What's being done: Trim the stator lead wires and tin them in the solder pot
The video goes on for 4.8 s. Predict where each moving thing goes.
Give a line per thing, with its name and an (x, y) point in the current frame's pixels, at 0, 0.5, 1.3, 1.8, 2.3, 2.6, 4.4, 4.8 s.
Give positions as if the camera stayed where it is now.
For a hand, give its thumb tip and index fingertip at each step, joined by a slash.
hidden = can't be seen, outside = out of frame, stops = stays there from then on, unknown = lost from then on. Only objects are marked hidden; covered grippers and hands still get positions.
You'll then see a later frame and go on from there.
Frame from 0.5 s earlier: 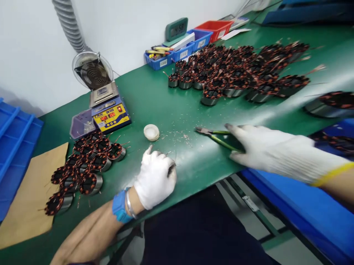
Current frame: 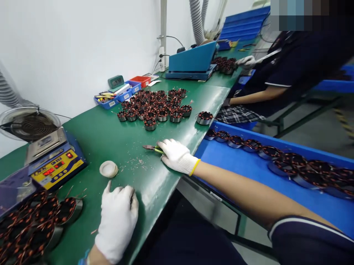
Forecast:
green-handled cutting pliers: (159, 150) (155, 210) (155, 215) (153, 207) (159, 168) (154, 183) (144, 200) (144, 199)
copper-wound stator: (131, 200) (128, 203) (128, 204) (129, 208) (126, 206) (122, 201) (119, 195) (120, 196)
left hand: (130, 193)/(133, 202) (130, 197)/(134, 201) (130, 197)/(135, 201) (131, 208)/(136, 210) (131, 202)/(133, 200) (125, 197)/(127, 191) (119, 192)/(122, 194) (120, 192)/(124, 196)
right hand: (162, 156)/(159, 146) (154, 221)/(147, 214) (146, 228)/(138, 210) (149, 223)/(139, 211) (153, 174)/(150, 165) (157, 189)/(155, 194) (141, 212)/(135, 206) (142, 212)/(137, 206)

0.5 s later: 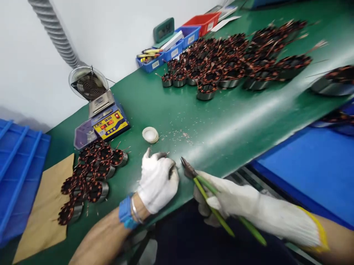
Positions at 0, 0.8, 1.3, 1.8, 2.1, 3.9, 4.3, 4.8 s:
green-handled cutting pliers: (209, 191) (203, 193) (201, 185) (223, 147) (211, 162) (190, 174) (190, 173) (196, 160)
copper-wound stator: (169, 171) (169, 172) (170, 176) (169, 173) (165, 168) (159, 161) (160, 162) (164, 175)
left hand: (171, 165)/(174, 171) (171, 166)/(175, 170) (171, 176)/(176, 179) (173, 172)/(176, 170) (167, 164)/(169, 159) (159, 158)/(161, 161) (160, 158)/(163, 163) (164, 177)/(162, 177)
right hand: (205, 200)/(189, 187) (189, 200)/(177, 179) (192, 196)/(179, 181) (205, 151)/(198, 141) (210, 169)/(201, 173) (184, 183)/(175, 175) (184, 183)/(177, 176) (186, 170)/(180, 159)

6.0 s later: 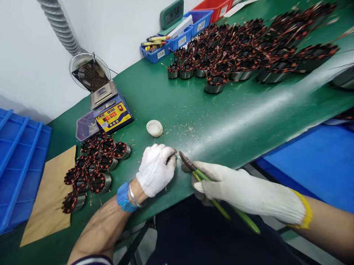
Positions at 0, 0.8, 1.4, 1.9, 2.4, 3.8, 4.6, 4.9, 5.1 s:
green-handled cutting pliers: (204, 179) (198, 175) (220, 151) (248, 121) stops
copper-wound stator: (168, 160) (169, 160) (143, 171) (115, 174) stops
copper-wound stator: (345, 78) (345, 78) hidden hidden (202, 151) (191, 160) stops
left hand: (169, 155)/(173, 157) (170, 155)/(173, 157) (147, 168)/(142, 160) (161, 176)/(153, 160) (177, 158)/(169, 138) (191, 161)/(194, 163) stops

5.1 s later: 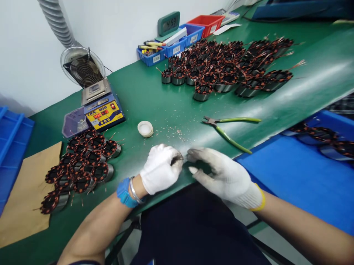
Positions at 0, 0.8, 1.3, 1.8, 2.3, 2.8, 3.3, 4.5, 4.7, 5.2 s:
copper-wound stator: (175, 160) (176, 163) (175, 163) (175, 163) (173, 163) (175, 168) hidden (145, 87) (119, 71) (88, 77)
left hand: (176, 160)/(179, 163) (178, 161)/(180, 166) (178, 162)/(179, 166) (178, 162)/(180, 166) (177, 163)/(178, 165) (178, 176)/(174, 161) (168, 166)/(149, 141) (157, 144)/(136, 130) (162, 155)/(141, 138) (166, 155)/(149, 133)
right hand: (193, 165)/(186, 152) (187, 161)/(187, 164) (186, 159)/(186, 168) (185, 158)/(188, 166) (203, 138)/(205, 145) (194, 168)/(182, 151) unknown

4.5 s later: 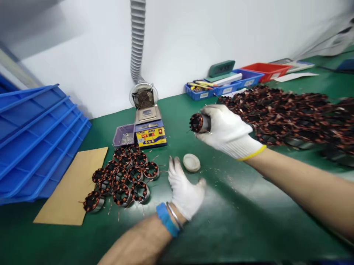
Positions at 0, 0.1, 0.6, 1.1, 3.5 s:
copper-wound stator: (200, 123) (178, 105) (146, 102) (159, 100) hidden
left hand: (199, 182)/(177, 159) (203, 198)/(180, 168) (211, 202)/(189, 165) (209, 200)/(189, 165) (198, 199)/(189, 175)
right hand: (196, 132)/(199, 113) (176, 115)/(177, 99) (148, 106)/(145, 101) (155, 112)/(155, 92) outside

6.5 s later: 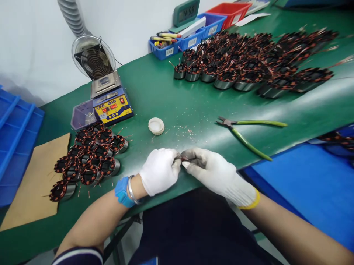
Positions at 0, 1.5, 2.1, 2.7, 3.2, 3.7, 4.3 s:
right hand: (185, 163)/(181, 160) (190, 167)/(184, 162) (187, 161)/(184, 162) (193, 166)/(187, 160) (192, 168)/(186, 162) (191, 170)/(188, 160) (189, 171)/(187, 162)

